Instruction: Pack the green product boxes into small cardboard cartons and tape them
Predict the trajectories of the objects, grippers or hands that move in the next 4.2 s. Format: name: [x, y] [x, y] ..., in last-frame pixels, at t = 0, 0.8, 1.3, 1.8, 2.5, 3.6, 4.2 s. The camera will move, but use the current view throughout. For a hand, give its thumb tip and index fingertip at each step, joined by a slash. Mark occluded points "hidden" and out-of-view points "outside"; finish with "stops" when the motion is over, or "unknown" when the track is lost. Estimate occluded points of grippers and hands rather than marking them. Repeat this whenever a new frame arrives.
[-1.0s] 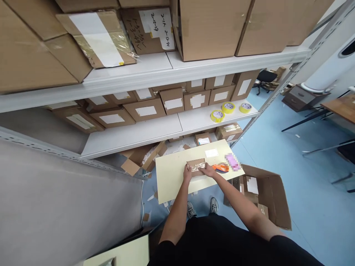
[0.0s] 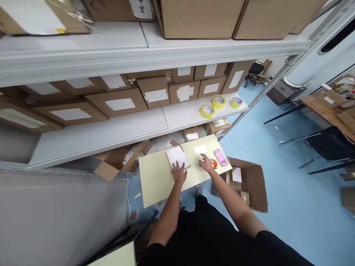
small cardboard carton: [178, 159] [183, 159] [184, 160] [195, 161] [195, 161] [195, 161] [190, 164]
white paper strip: [200, 149] [199, 149] [202, 146] [210, 150] [211, 144] [196, 147] [196, 147]
white shipping label: [177, 157] [180, 160] [181, 160] [182, 160] [182, 160] [180, 157] [184, 163]
left hand: [185, 171]/[183, 163] [186, 177]/[185, 168] [187, 174]/[185, 166] [207, 152]/[204, 151] [210, 146]/[205, 141] [187, 160]/[183, 158] [190, 159]/[179, 156]
right hand: [200, 160]/[200, 154] [205, 148]/[205, 149] [208, 150]/[209, 153] [219, 148]/[219, 152] [222, 145]/[220, 142] [196, 162]/[196, 162] [198, 162]/[198, 162]

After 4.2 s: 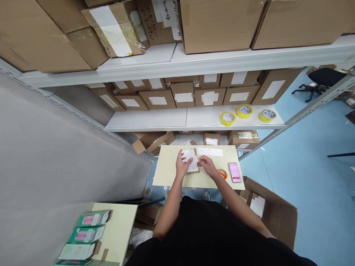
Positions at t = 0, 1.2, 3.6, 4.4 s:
small cardboard carton: [190, 161] [182, 163] [189, 160] [189, 160]
left hand: [193, 157]/[186, 152] [173, 151]/[175, 154] [189, 161]/[186, 161] [189, 162]/[187, 162]
right hand: [198, 161]/[199, 162] [188, 156]/[191, 159] [196, 160]/[198, 156] [196, 160]/[197, 158]

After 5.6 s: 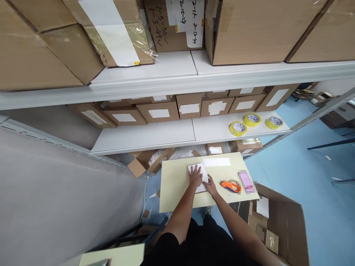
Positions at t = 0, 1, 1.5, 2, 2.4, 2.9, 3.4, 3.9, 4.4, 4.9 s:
small cardboard carton: [199, 177] [183, 180] [209, 171] [290, 217] outside hidden hidden hidden hidden hidden
right hand: [204, 182]/[206, 174] [188, 187]/[190, 180] [212, 185]/[216, 175] [294, 236]/[297, 228] outside [331, 224]/[331, 214] [254, 196]/[254, 184] [233, 192]/[232, 181] [232, 192]/[232, 188] [231, 188]/[230, 183]

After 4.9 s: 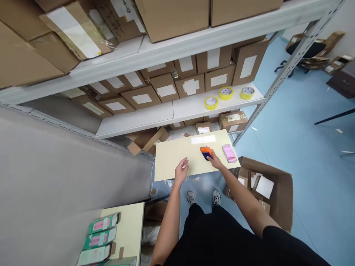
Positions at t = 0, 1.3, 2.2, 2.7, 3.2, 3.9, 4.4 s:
orange and blue tape dispenser: [206, 153] [184, 139] [189, 106] [192, 106] stops
green product box: outside outside outside outside outside [127, 263] [135, 247]
left hand: [189, 163]/[187, 159] [164, 129]/[168, 123] [155, 140]/[150, 133] [142, 163]/[138, 157] [94, 262]/[86, 260] [143, 250]/[133, 253] unknown
right hand: [207, 157]/[207, 153] [183, 143]/[185, 141] [189, 110]/[189, 103] [157, 142]/[153, 138] [101, 235]/[91, 236] [135, 240]/[133, 240] [139, 247]/[136, 243]

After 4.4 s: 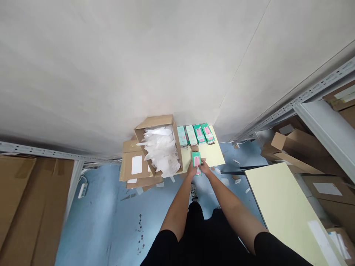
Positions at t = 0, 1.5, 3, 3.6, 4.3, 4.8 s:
green product box: [196, 160] [310, 205] [301, 200] [300, 202] [310, 207] [320, 212]
pale blue tumbler: hidden hidden [303, 201] [300, 202] [330, 211] outside
right hand: [198, 165]/[197, 160] [313, 214]/[319, 211] [302, 204]/[312, 209] [307, 211]/[305, 207] [332, 210]/[340, 215] outside

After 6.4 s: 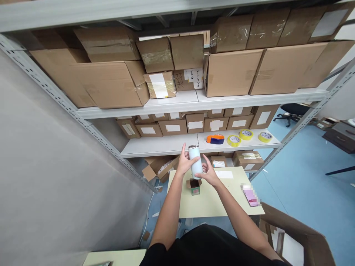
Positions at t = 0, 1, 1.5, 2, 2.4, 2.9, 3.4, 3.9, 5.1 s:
green product box: [195, 187] [195, 187] [195, 187] [195, 188] [196, 186] [192, 186] [192, 186] [193, 186] [186, 182]
pale blue tumbler: [196, 162] [196, 163] [194, 170] [193, 177] [196, 185] [193, 185] hidden hidden hidden
left hand: [198, 157]/[183, 143] [197, 157]/[185, 144] [196, 164]/[190, 152] [197, 177]/[191, 167] [197, 189]/[197, 181] [188, 180]/[188, 180] [195, 184]/[194, 179] [193, 189]/[193, 182] [185, 182]/[184, 176]
right hand: [196, 175]/[203, 155] [196, 175]/[203, 156] [198, 182]/[199, 165] [200, 183]/[202, 186] [199, 184]/[201, 187] [197, 184]/[200, 187] [196, 192]/[195, 186] [196, 190]/[196, 186] [188, 182]/[189, 182]

